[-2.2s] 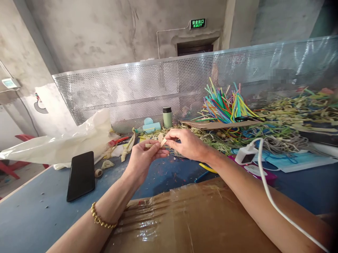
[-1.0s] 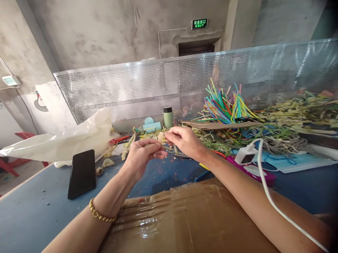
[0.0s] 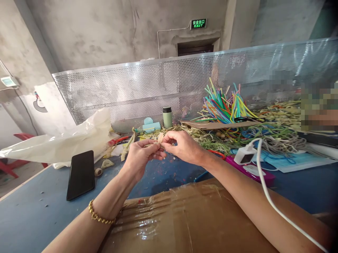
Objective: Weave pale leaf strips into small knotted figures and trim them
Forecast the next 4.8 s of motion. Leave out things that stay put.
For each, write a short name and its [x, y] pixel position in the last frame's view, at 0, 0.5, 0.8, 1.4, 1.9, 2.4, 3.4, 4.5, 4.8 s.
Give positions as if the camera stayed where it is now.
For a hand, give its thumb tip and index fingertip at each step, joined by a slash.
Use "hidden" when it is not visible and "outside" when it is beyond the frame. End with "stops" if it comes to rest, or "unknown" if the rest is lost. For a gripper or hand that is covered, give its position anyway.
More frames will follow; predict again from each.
pale knotted leaf strip: [161, 141] [160, 143] [160, 142] [160, 142] [161, 141] [160, 141] [157, 142] [151, 139] [151, 138]
left hand: [165, 144]/[163, 145] [164, 144]/[165, 147] [166, 144]/[161, 143] [167, 144]/[165, 143] [166, 145]/[165, 145] [165, 145]/[163, 145] [161, 143]/[157, 143] [154, 142]/[150, 141] [153, 141]/[150, 141]
right hand: [163, 144]/[164, 146] [163, 143]/[164, 145] [164, 141]/[165, 144] [163, 140]/[165, 144] [163, 140]/[164, 144] [162, 141]/[162, 144] [168, 152]/[172, 151] [159, 139]/[160, 143] [169, 133]/[169, 136]

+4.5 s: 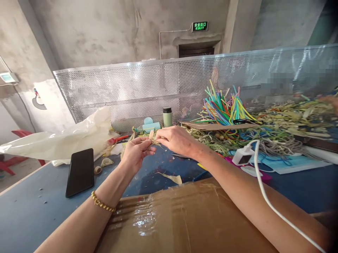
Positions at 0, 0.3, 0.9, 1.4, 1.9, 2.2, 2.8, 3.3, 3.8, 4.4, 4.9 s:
pale knotted leaf strip: [152, 138] [151, 137] [154, 139] [154, 139] [154, 141] [153, 142] [153, 142] [154, 144] stops
left hand: [154, 141]/[151, 140] [153, 140]/[151, 140] [155, 141]/[153, 140] [153, 142]/[152, 141] [156, 144]/[156, 142] [156, 143]/[154, 142] [157, 142]/[156, 142] [159, 146]/[158, 146] [161, 152]/[160, 147] [160, 148]/[159, 149] [156, 148]/[157, 152]
right hand: [159, 138]/[160, 142] [169, 132]/[169, 136] [153, 145]/[153, 140] [159, 140]/[157, 143] [157, 142]/[155, 144] [154, 144]/[155, 148] [157, 142]/[157, 143] [157, 142]/[159, 146] [161, 144]/[160, 148] [161, 144]/[160, 147] [161, 143]/[160, 145]

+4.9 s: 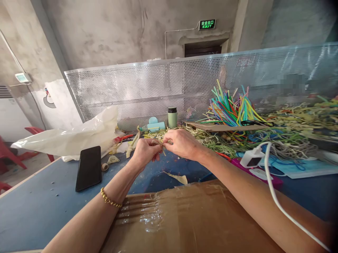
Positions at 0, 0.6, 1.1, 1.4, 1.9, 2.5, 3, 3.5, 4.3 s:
pale knotted leaf strip: [162, 145] [168, 149] [159, 136] [159, 137] [165, 139] [162, 140] [160, 133] [161, 133] [160, 138]
left hand: [163, 148]/[163, 152] [169, 151]/[170, 154] [158, 138]/[157, 142] [161, 143]/[161, 147] [166, 140]/[164, 146] [165, 145]/[163, 152] [159, 135]/[158, 141] [161, 138]/[160, 145] [164, 140]/[162, 145]
right hand: [167, 143]/[166, 145] [167, 139]/[168, 141] [166, 140]/[165, 145] [162, 139]/[164, 145] [164, 140]/[166, 142] [163, 136]/[165, 142] [161, 137]/[165, 141] [161, 134]/[164, 140] [164, 138]/[167, 143]

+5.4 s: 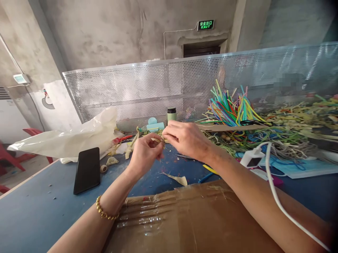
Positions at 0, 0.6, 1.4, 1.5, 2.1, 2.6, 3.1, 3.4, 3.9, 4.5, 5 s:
pale knotted leaf strip: [161, 139] [163, 135] [159, 134] [160, 134] [158, 134] [170, 149] [161, 136] [158, 135] [157, 135] [167, 135] [163, 148]
left hand: [166, 144]/[165, 143] [167, 138]/[164, 136] [158, 140]/[156, 139] [157, 140]/[156, 139] [156, 140]/[156, 139] [175, 150]/[170, 150] [164, 139]/[160, 139] [159, 141]/[156, 140] [163, 136]/[157, 135] [166, 141]/[159, 145] [159, 144]/[159, 151]
right hand: [165, 136]/[166, 140] [163, 139]/[164, 141] [162, 140]/[166, 148] [162, 141]/[167, 150] [162, 142]/[166, 150] [168, 142]/[170, 144] [164, 138]/[165, 144] [162, 141]/[166, 148] [159, 134]/[161, 138] [166, 133]/[171, 137] [160, 149]/[171, 149]

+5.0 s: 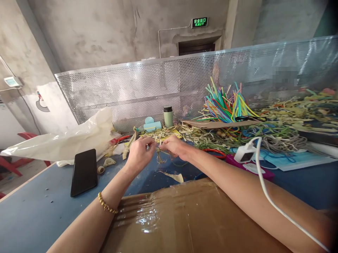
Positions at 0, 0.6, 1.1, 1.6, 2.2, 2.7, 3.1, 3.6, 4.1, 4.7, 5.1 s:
pale knotted leaf strip: [158, 147] [159, 149] [162, 161] [162, 160] [161, 163] [161, 162] [161, 162] [160, 163] [160, 160] stops
left hand: [155, 143]/[155, 150] [161, 150]/[160, 150] [161, 162]/[161, 162] [164, 160]/[162, 160] [164, 160]/[162, 161] [162, 163]/[162, 163] [163, 163]/[161, 162] [161, 163]/[160, 159] [158, 161]/[160, 158] stops
right hand: [156, 148]/[167, 148] [159, 152]/[168, 149] [167, 161]/[167, 161] [165, 167]/[167, 169] [165, 165]/[168, 167] [167, 156]/[168, 158] [166, 158]/[162, 157] [165, 161]/[164, 163] [164, 161]/[163, 161] [165, 163]/[161, 163] [164, 160]/[160, 161]

